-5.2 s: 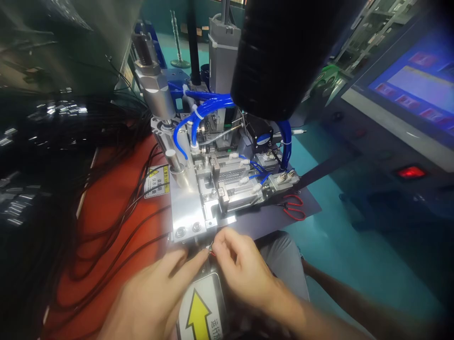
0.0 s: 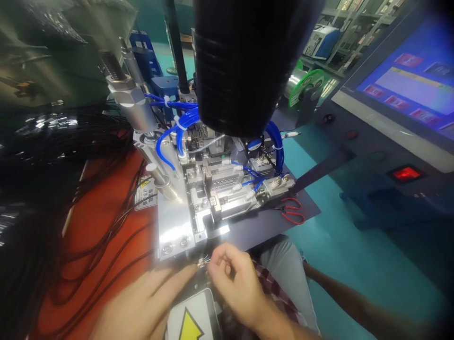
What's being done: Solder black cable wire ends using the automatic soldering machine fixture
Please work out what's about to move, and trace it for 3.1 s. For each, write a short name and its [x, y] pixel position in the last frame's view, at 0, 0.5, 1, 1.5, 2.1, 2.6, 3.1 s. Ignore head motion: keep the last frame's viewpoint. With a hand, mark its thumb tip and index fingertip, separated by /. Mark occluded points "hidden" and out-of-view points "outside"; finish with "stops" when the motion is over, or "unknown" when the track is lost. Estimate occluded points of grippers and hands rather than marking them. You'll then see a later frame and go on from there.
black cable with stripped wire ends: [201, 263] [198, 264] [199, 264] [201, 262] [200, 263] [196, 265] [187, 271]
right hand: [208, 267]/[213, 272] [207, 253]/[211, 270] [206, 251]/[211, 269] [212, 246]/[211, 268] [205, 255]/[212, 269] [214, 247]/[210, 265] [225, 249]/[221, 263]

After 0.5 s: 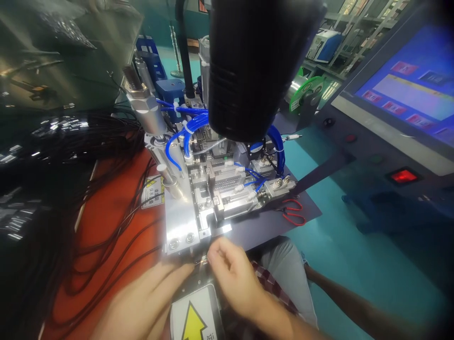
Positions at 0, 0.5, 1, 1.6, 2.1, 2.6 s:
black cable with stripped wire ends: [201, 261] [202, 261] [204, 259] [202, 260] [199, 262] [191, 267]
left hand: [169, 296]/[189, 270] [167, 292]/[192, 268] [171, 290]/[193, 266] [169, 289]/[193, 265] [139, 305]/[153, 281] [128, 305]/[154, 283]
right hand: [209, 251]/[214, 267] [209, 248]/[214, 266] [215, 244]/[213, 265] [208, 252]/[214, 266] [216, 244]/[213, 262] [227, 247]/[223, 261]

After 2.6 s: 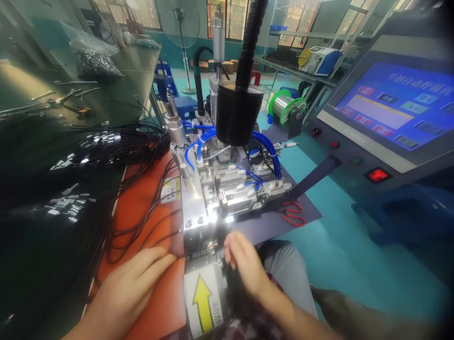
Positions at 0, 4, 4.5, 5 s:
black cable with stripped wire ends: hidden outside outside [190, 323]
left hand: [153, 274]/[172, 261] outside outside unknown

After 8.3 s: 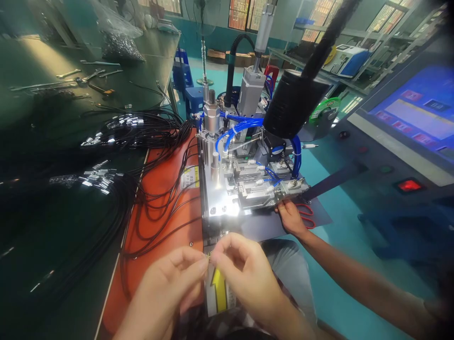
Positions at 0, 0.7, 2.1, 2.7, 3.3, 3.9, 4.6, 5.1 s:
black cable with stripped wire ends: [210, 259] [210, 260] [214, 268] [215, 269] [223, 257] [228, 235] stops
left hand: [210, 255]/[204, 275] [212, 258]/[207, 277] [213, 263]/[210, 281] [219, 266]/[209, 287] [220, 263]/[219, 267] [209, 255]/[226, 240] [206, 250]/[226, 233] [205, 250]/[226, 232]
right hand: [213, 256]/[213, 265] [214, 260]/[215, 266] [219, 262]/[221, 274] [216, 265]/[230, 279] [228, 249]/[236, 262] [233, 228]/[239, 242] [231, 227]/[237, 240] [233, 225]/[236, 238]

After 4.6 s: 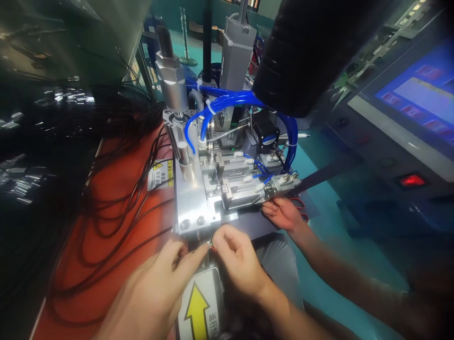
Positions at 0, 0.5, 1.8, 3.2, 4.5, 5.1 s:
left hand: [179, 271]/[206, 245] [178, 271]/[205, 245] [179, 272]/[203, 248] [180, 277]/[198, 251] [178, 268]/[202, 248] [178, 271]/[204, 248]

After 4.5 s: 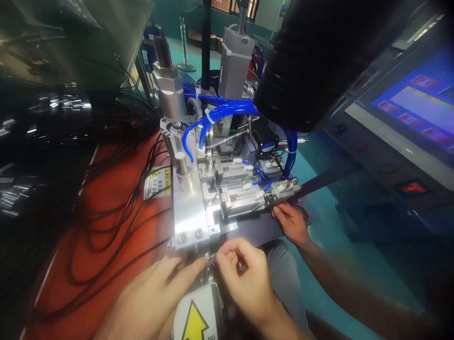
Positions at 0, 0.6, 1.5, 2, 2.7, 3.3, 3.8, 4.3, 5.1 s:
right hand: [218, 254]/[218, 261] [218, 257]/[217, 265] [217, 252]/[217, 264] [213, 247]/[218, 263] [213, 252]/[211, 264] [212, 264]/[215, 275] [214, 258]/[220, 266] [210, 247]/[217, 266] [213, 248]/[218, 266]

